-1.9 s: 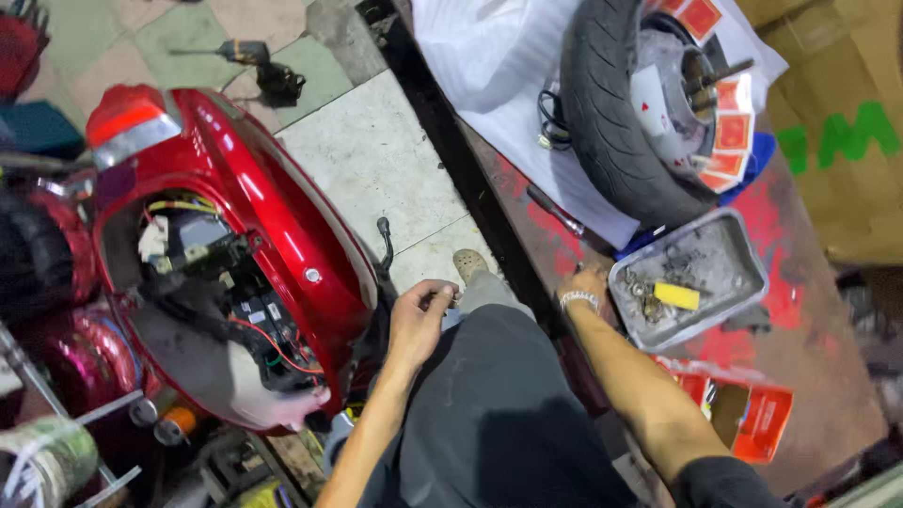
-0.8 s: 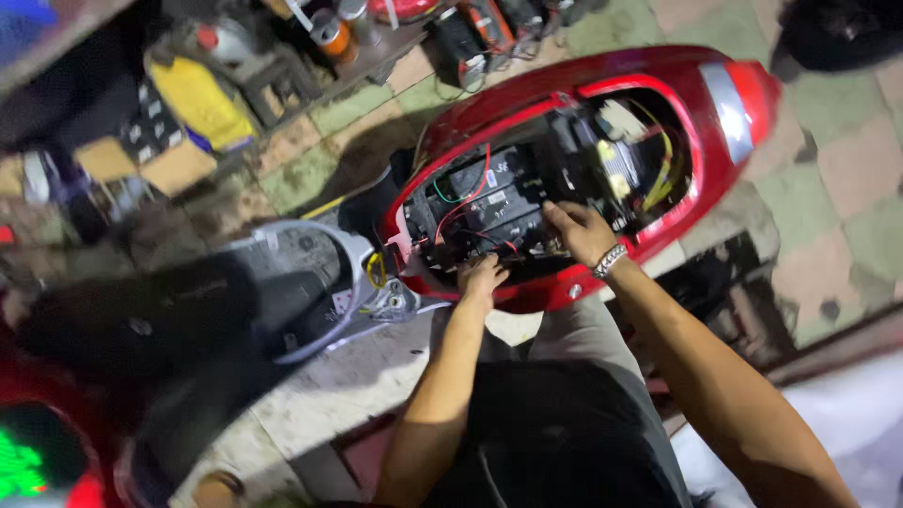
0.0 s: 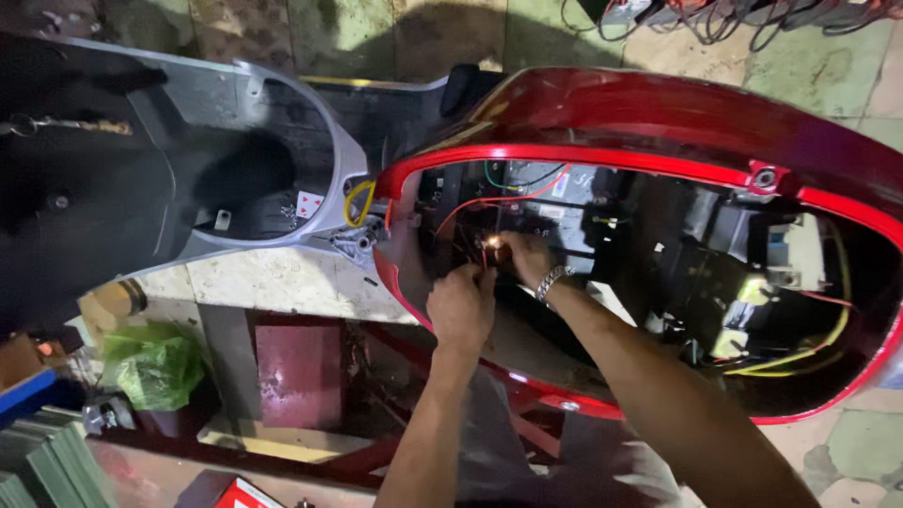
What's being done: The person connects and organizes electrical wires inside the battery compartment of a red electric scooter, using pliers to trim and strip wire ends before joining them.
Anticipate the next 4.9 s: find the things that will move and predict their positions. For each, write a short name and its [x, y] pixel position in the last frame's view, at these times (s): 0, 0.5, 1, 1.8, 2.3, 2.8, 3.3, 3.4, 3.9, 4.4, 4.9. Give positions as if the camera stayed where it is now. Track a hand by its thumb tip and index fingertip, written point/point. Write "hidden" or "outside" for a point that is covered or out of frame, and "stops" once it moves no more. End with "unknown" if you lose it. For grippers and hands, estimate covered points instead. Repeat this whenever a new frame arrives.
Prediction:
red electrical wire: [484, 260] [492, 259] [492, 262] [492, 264] [495, 263] [495, 265] [494, 269] [495, 269] [496, 270] [493, 269] [543, 279]
left hand: [491, 270]/[481, 275] [497, 266]/[492, 267] [499, 270]/[486, 274] [498, 269]/[487, 278] [499, 268]/[491, 279] [497, 269]/[493, 278] [504, 280]/[480, 285] [503, 284]/[485, 289] [501, 278]/[493, 286] [498, 279]/[488, 286] [529, 351]/[520, 345]
right hand: [504, 233]/[502, 241] [505, 243]/[504, 250] [504, 239]/[496, 258] [505, 244]/[497, 264] [504, 237]/[495, 260] [504, 238]/[494, 258] [504, 241]/[497, 259] [504, 244]/[497, 263] [506, 245]/[500, 265] [510, 241]/[502, 258] [554, 311]/[561, 307]

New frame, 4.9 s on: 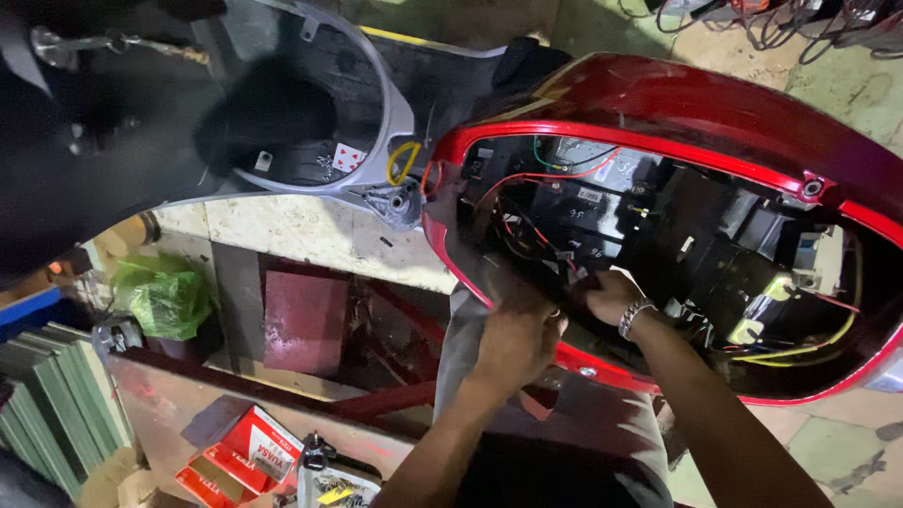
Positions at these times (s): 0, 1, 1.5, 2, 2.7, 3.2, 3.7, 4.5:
red cigarette lighter: hidden hidden hidden [562, 254] [599, 268] hidden hidden [594, 219]
red electrical wire: [564, 261] [587, 233] [535, 247] [543, 258] [577, 248] [554, 285] [505, 225] [556, 263]
left hand: [563, 321]/[554, 316] [557, 329]/[549, 317] [552, 324]/[543, 317] [554, 325]/[547, 315] [550, 325]/[540, 324] [549, 325]/[541, 320] [486, 247]/[485, 236] [537, 296]/[526, 296]
right hand: [571, 292]/[577, 290] [582, 275]/[595, 267] [505, 262]/[510, 259] [541, 269]/[539, 268] [577, 275]/[576, 273] [581, 247]/[574, 249] [539, 207]/[526, 207] [569, 214]/[559, 216]

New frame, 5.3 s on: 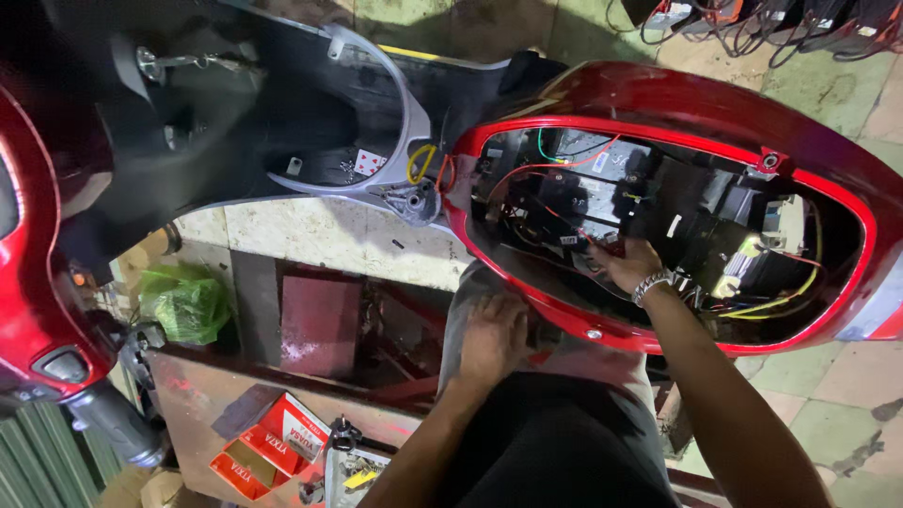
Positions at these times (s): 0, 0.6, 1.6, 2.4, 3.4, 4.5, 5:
red cigarette lighter: [615, 247] [601, 253] [386, 450] hidden hidden hidden hidden
scissors with orange and yellow handles: [432, 155] [432, 155] [432, 155] [432, 155] [420, 195] [596, 264] [567, 264]
red electrical wire: [578, 234] [585, 243] [585, 243] [585, 243] [585, 243] [555, 256] [527, 222]
left hand: [522, 318]/[521, 304] [519, 330]/[518, 320] [374, 455]/[387, 435] [481, 312]/[482, 306] [407, 203]/[403, 213] [551, 229]/[546, 224] [555, 226]/[555, 219]
right hand: [594, 251]/[599, 249] [581, 265]/[596, 258] [478, 440]/[464, 411] [610, 278]/[612, 269] [503, 270]/[504, 255] [589, 271]/[606, 258] [574, 267]/[584, 231]

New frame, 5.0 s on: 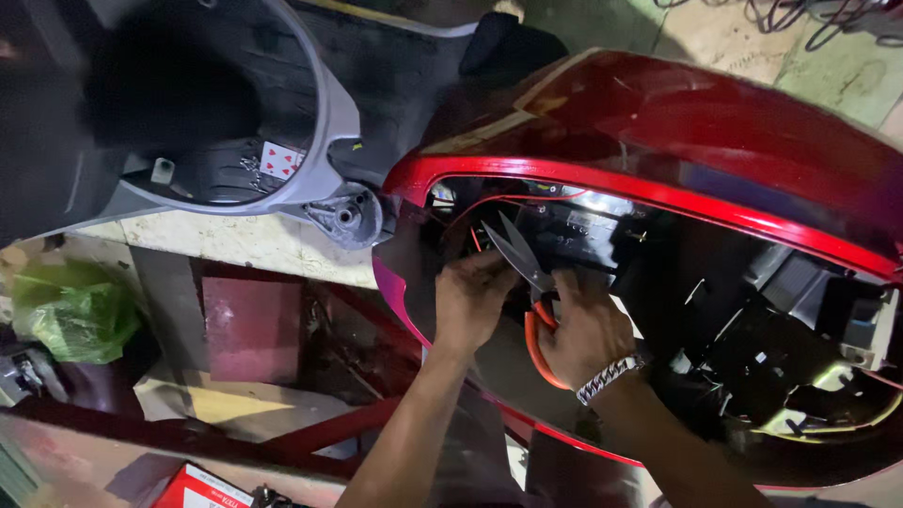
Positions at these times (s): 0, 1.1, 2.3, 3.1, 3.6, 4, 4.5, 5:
scissors with orange and yellow handles: [538, 289] [530, 305] [552, 279] [548, 279] [544, 283] [552, 279] [547, 275] [547, 271]
red electrical wire: [480, 247] [476, 258] [511, 290] [510, 288] [505, 300] [506, 290] [505, 288] [505, 278]
left hand: [513, 270]/[516, 256] [513, 274]/[517, 260] [509, 271]/[514, 273] [502, 269]/[502, 270] [466, 251]/[458, 223] [471, 245]/[462, 263] [465, 248]/[461, 254] [508, 270]/[517, 249]
right hand: [540, 325]/[558, 273] [535, 334]/[545, 301] [525, 295]/[539, 268] [521, 292]/[534, 265] [513, 292]/[533, 270] [524, 285]/[537, 266] [521, 290]/[538, 265] [524, 293]/[542, 258]

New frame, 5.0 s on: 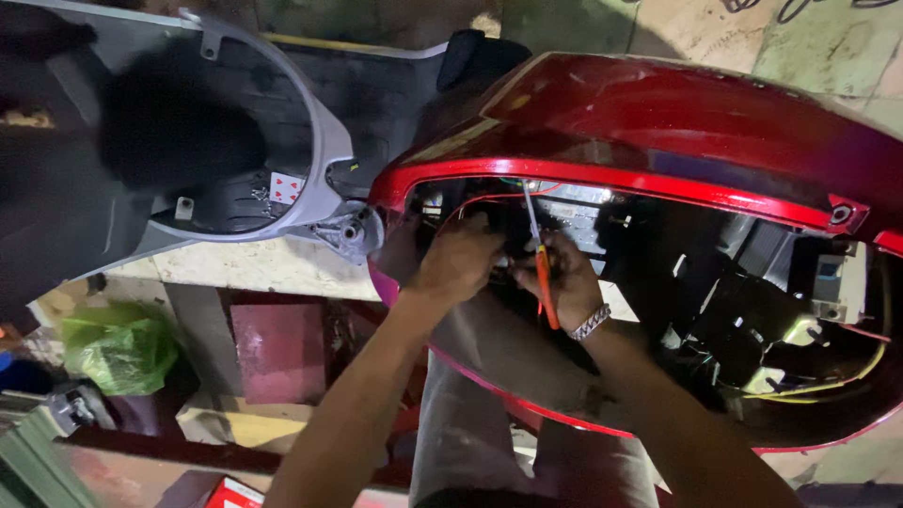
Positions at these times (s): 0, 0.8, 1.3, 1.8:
scissors with orange and yellow handles: [540, 254] [514, 259] [530, 262] [531, 264]
red electrical wire: [508, 268] [489, 271] [497, 273] [497, 274]
left hand: [500, 256]/[505, 235] [466, 273]/[458, 269] [467, 256]/[463, 247] [488, 260]/[474, 255]
right hand: [522, 277]/[534, 243] [502, 286]/[522, 252] [505, 289]/[519, 260] [506, 286]/[518, 262]

